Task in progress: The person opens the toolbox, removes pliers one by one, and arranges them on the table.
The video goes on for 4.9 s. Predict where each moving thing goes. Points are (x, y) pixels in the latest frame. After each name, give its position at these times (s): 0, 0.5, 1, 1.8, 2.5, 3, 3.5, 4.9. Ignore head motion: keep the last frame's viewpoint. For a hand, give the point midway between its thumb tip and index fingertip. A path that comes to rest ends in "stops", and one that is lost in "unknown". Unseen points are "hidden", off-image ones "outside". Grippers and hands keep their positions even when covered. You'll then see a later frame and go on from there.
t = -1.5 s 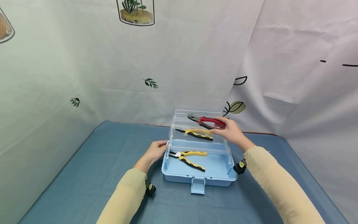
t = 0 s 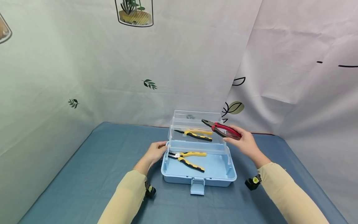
red and black pliers: (219, 128) (225, 129) (233, 132) (242, 136) (249, 142) (251, 145) (252, 149) (252, 154)
right hand: (225, 132) (231, 134) (240, 137) (250, 142) (257, 148) (258, 152) (259, 156) (258, 161)

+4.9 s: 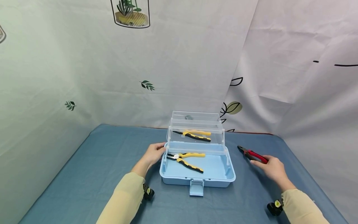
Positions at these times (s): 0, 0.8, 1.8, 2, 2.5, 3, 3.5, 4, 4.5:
red and black pliers: (251, 154) (249, 156) (247, 157) (246, 157) (245, 156) (245, 157) (246, 158) (245, 163) (245, 163)
left hand: (163, 146) (162, 146) (162, 146) (163, 146) (163, 146) (163, 146) (163, 147) (162, 152) (162, 156)
right hand: (257, 161) (254, 165) (251, 171) (251, 172) (250, 172) (250, 173) (250, 173) (251, 172) (250, 162)

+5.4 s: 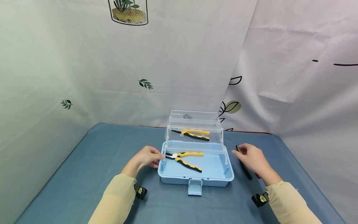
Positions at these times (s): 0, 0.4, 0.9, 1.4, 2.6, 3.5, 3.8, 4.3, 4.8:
right hand: (235, 152) (228, 147) (222, 142) (216, 141) (206, 140) (203, 142) (203, 144) (207, 148) (204, 143)

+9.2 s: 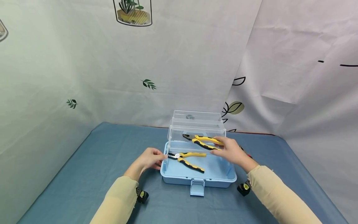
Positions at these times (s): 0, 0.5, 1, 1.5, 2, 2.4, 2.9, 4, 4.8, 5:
yellow and black combination pliers: (201, 140) (203, 139) (207, 139) (212, 140) (218, 141) (224, 142) (231, 144) (247, 149) (258, 151) (259, 152)
right hand: (210, 146) (213, 146) (218, 147) (222, 149) (228, 150) (234, 151) (242, 154) (258, 160) (267, 163) (269, 164)

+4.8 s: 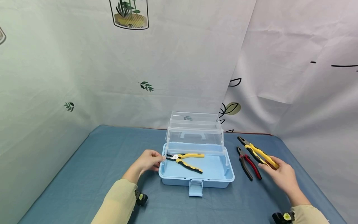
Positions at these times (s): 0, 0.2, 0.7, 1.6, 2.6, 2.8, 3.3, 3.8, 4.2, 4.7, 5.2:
yellow and black combination pliers: (255, 151) (256, 151) (259, 154) (258, 156) (257, 158) (257, 158) (256, 158) (254, 158) (252, 155) stops
right hand: (264, 162) (266, 163) (267, 165) (268, 165) (265, 171) (265, 171) unknown

